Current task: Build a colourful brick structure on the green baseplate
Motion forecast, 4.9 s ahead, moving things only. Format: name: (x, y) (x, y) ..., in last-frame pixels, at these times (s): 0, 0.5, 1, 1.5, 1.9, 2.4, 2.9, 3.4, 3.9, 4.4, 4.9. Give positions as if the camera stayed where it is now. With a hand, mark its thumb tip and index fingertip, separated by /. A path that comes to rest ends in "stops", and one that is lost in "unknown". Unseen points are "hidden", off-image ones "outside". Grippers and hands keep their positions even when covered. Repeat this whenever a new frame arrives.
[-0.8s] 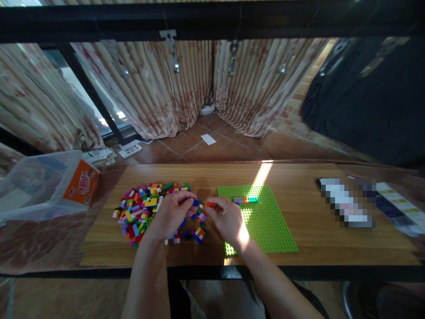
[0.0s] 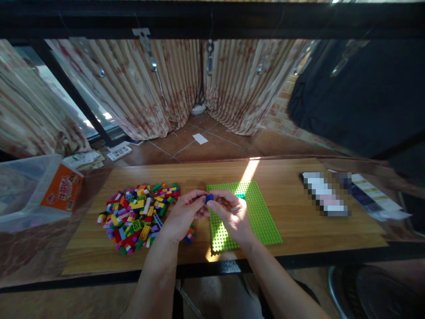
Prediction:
blue brick: (209, 198) (255, 191) (245, 200) stops
left hand: (210, 198)/(210, 198) (226, 198)/(225, 197) (223, 204)/(221, 195) (223, 206)/(222, 196) (222, 207)/(222, 196) (223, 208)/(223, 196) (224, 208)/(223, 196) (225, 212)/(229, 203) (226, 217)/(231, 203) (229, 214)/(228, 201) (186, 193)/(186, 185)
right hand: (210, 204)/(210, 196) (252, 194)/(251, 189) (245, 201)/(247, 199) (243, 200)/(246, 202) (242, 200)/(247, 202) (241, 200)/(247, 205) (248, 193)/(251, 203) (246, 196)/(250, 205) (243, 201)/(249, 206) (241, 198)/(248, 202) (202, 211)/(206, 215)

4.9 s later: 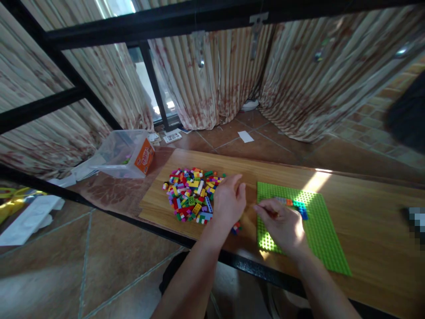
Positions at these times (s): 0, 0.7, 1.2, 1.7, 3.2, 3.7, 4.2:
multicoloured brick cluster with long white piece: hidden hidden hidden hidden (263, 188) (255, 200) (251, 205)
left hand: (242, 184)/(243, 176) (196, 184)/(195, 177) (215, 186)/(217, 181) (196, 175)/(198, 170) (252, 185)/(248, 179) (253, 188)/(254, 196) (256, 188)/(252, 201)
right hand: (256, 206)/(257, 212) (230, 209)/(228, 214) (235, 207)/(235, 212) (238, 207)/(238, 211) (267, 191)/(259, 187) (255, 196)/(258, 204) (251, 201)/(252, 207)

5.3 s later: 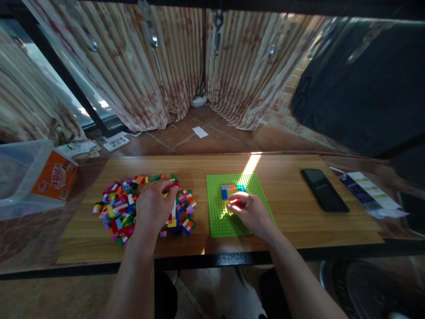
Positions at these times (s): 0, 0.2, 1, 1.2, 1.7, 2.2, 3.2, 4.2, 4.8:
multicoloured brick cluster with long white piece: (173, 209) (173, 211) (176, 218) (176, 218) (176, 218) (176, 218) (176, 218) (176, 218) (194, 196)
left hand: (176, 187)/(174, 186) (194, 189)/(194, 188) (222, 209)/(222, 190) (223, 208)/(221, 188) (222, 207)/(219, 186) (221, 204)/(218, 183) (220, 195)/(216, 186) (170, 179)/(168, 172) (180, 177)/(189, 180)
right hand: (228, 205)/(227, 203) (227, 204)/(225, 202) (227, 201)/(226, 198) (226, 202)/(227, 200) (225, 201)/(228, 204) (234, 199)/(230, 204) (232, 198)/(228, 202) (187, 237)/(178, 226) (203, 201)/(200, 198)

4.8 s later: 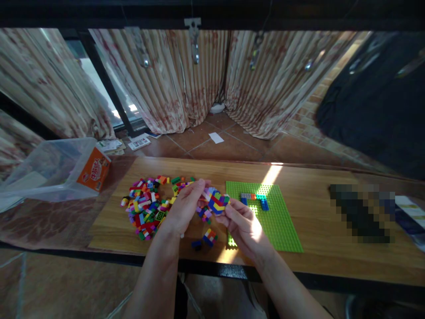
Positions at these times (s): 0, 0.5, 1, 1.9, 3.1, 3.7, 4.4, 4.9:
multicoloured brick cluster with long white piece: (215, 200) (219, 201) (226, 192) (224, 200) (203, 199) (211, 191) (203, 194) hidden
left hand: (205, 180)/(211, 184) (224, 198)/(219, 181) (228, 189)/(228, 196) (221, 192)/(228, 200) (202, 189)/(205, 194) (214, 193)/(219, 200) (204, 191)/(205, 200) (196, 200)/(190, 198)
right hand: (226, 207)/(222, 203) (236, 198)/(231, 195) (232, 195)/(228, 202) (242, 193)/(231, 200) (219, 191)/(213, 194) (221, 192)/(211, 197) (220, 187)/(209, 198) (225, 191)/(218, 189)

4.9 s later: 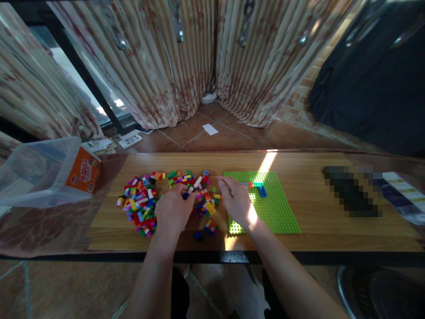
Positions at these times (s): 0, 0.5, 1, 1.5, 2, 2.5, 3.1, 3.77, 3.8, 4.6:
yellow brick: hidden hidden hidden (211, 197) (219, 193) (267, 181) (268, 194) (255, 201) (256, 201) (267, 199)
left hand: (194, 193)/(188, 192) (194, 197)/(186, 191) (183, 188)/(182, 187) (200, 190)/(201, 187) (219, 196)/(216, 196) (195, 192)/(196, 192) (199, 183)/(196, 184) (241, 200)/(240, 197) (241, 200)/(241, 197) (244, 200)/(242, 196)
right hand: (222, 181)/(215, 180) (211, 190)/(205, 184) (208, 204)/(207, 197) (212, 200)/(209, 194) (220, 193)/(216, 187) (264, 185)/(261, 182) (268, 199)/(264, 197) (256, 204)/(251, 204) (255, 204)/(251, 204) (267, 203)/(261, 203)

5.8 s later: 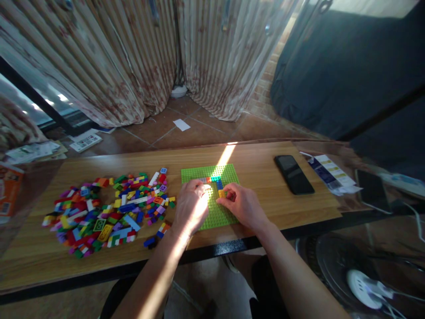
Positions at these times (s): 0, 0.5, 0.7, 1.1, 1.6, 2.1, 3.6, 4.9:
left hand: (204, 193)/(210, 190) (213, 201)/(218, 193) (221, 208)/(223, 195) (220, 209)/(223, 196) (220, 208)/(223, 196) (220, 208)/(223, 197) (120, 178)/(120, 170) (64, 191)/(70, 183)
right hand: (218, 200)/(224, 195) (228, 188)/(228, 194) (227, 188)/(228, 195) (226, 190)/(224, 195) (225, 190)/(223, 195) (224, 190)/(222, 195) (162, 248)/(161, 231) (120, 235)/(103, 226)

